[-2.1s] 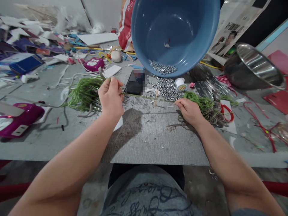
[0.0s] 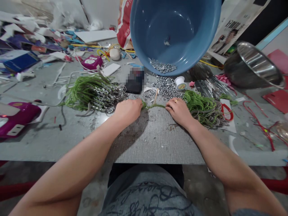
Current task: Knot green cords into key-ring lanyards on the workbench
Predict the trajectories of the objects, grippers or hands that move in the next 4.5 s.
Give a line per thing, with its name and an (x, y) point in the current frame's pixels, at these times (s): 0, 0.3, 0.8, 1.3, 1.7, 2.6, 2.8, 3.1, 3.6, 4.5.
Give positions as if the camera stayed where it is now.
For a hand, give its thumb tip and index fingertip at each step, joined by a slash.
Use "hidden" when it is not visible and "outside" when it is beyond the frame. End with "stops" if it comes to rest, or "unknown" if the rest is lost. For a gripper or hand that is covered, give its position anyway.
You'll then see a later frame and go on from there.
gray cord: (182, 124) (182, 124) (182, 124) (175, 121) (162, 116) (149, 98) (156, 100) (164, 115) (148, 103) (160, 115)
left hand: (140, 106)/(138, 108) (136, 99)/(130, 102) (142, 102)/(145, 99) (150, 108)/(152, 108) (162, 120)/(160, 120) (111, 74)/(113, 82) (132, 81)/(136, 89) (162, 117)/(162, 119) (123, 81)/(123, 92) (158, 116)/(165, 115)
right hand: (165, 107)/(165, 108) (170, 106)/(170, 110) (183, 118)/(182, 119) (178, 116)/(179, 119) (164, 116)/(164, 118) (179, 101)/(179, 105) (175, 104)/(174, 108) (161, 116)/(164, 118) (175, 104)/(175, 107) (160, 118)/(163, 120)

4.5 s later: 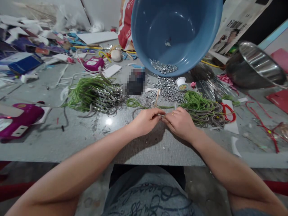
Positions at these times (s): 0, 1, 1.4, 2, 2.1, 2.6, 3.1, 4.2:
gray cord: (162, 116) (158, 113) (168, 121) (165, 114) (165, 114) (163, 114) (166, 104) (168, 119)
left hand: (160, 117)/(166, 115) (134, 85)/(135, 80) (162, 121)/(171, 115) (161, 114)/(164, 109) (161, 113)/(164, 108) (158, 121)/(167, 107) (158, 110)/(155, 115) (144, 96)/(132, 104)
right hand: (162, 119)/(165, 121) (172, 109)/(171, 120) (166, 113)/(162, 119) (165, 115)/(161, 119) (165, 115)/(161, 120) (165, 118)/(169, 127) (191, 94)/(189, 108) (178, 106)/(185, 113)

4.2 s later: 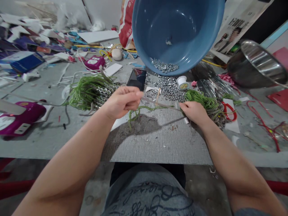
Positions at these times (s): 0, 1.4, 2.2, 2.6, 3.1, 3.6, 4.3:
green cord: (144, 108) (156, 100) (155, 108) (155, 108) (159, 107) stops
left hand: (145, 94)/(133, 102) (154, 103)/(150, 110) (144, 110)/(145, 111) (146, 109)/(146, 110) (156, 117)/(156, 115) stops
right hand: (179, 105)/(186, 112) (184, 98)/(182, 100) (190, 100)/(189, 98) (200, 97)/(198, 95) (199, 86)/(197, 86) (203, 90)/(207, 90) (202, 94)/(208, 90)

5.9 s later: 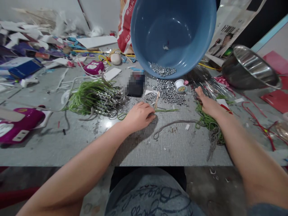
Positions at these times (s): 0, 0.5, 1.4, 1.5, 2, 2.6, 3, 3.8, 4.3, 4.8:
thin silver wire: hidden hidden (194, 91) (196, 92) (162, 113) (165, 69) (188, 99) (165, 112) (163, 117) (163, 117)
left hand: (154, 116)/(153, 114) (154, 116)/(153, 114) (155, 115)/(154, 114) (154, 114)/(154, 114) (160, 114)/(160, 117) (162, 117)/(159, 122) (165, 127)/(161, 132) (157, 119)/(156, 122) (157, 111)/(162, 110) (162, 117)/(165, 114)
right hand: (203, 106)/(198, 86) (204, 102)/(203, 88) (194, 90)/(196, 92) (198, 85)/(201, 88) (161, 117)/(164, 120) (163, 118)/(162, 118) (170, 115)/(168, 116) (178, 114)/(177, 113) (165, 123)/(160, 122) (164, 120)/(163, 122)

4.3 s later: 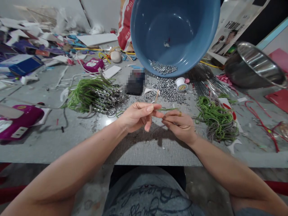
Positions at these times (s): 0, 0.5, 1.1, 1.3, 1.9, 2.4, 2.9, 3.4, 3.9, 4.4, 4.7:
thin silver wire: (162, 115) (162, 115) (163, 124) (167, 124) (161, 108) (160, 116) (163, 121) (167, 123) (163, 108) (159, 118) (158, 116)
left hand: (155, 109)/(160, 109) (161, 116)/(164, 112) (162, 129)/(156, 137) (163, 131)/(159, 139) (152, 100)/(158, 98) (160, 114)/(163, 113) (161, 126)/(159, 132) (163, 129)/(162, 135) (152, 105)/(162, 102) (159, 109)/(161, 105) (158, 112)/(162, 108)
right hand: (164, 122)/(159, 120) (163, 119)/(162, 120) (162, 121)/(166, 123) (170, 116)/(172, 116) (167, 114)/(166, 112) (163, 122)/(158, 123) (164, 118)/(166, 120) (167, 115)/(170, 116) (170, 110)/(172, 113) (158, 126)/(159, 125) (157, 126)/(157, 123)

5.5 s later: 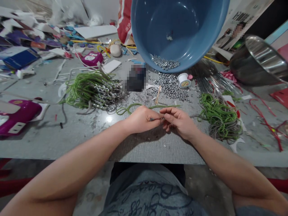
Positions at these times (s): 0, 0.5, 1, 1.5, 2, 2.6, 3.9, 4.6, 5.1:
left hand: (162, 120)/(157, 127) (162, 125)/(161, 129) (165, 121)/(165, 128) (168, 120)/(168, 124) (168, 117)/(168, 123) (168, 120)/(163, 125) (167, 121)/(162, 126) (168, 121)/(162, 128) (163, 109)/(164, 119)
right hand: (164, 115)/(161, 114) (165, 119)/(158, 115) (165, 116)/(159, 113) (167, 113)/(165, 118) (167, 114)/(167, 120) (167, 117)/(166, 123) (165, 117)/(165, 126) (166, 118)/(167, 128) (168, 112)/(168, 119)

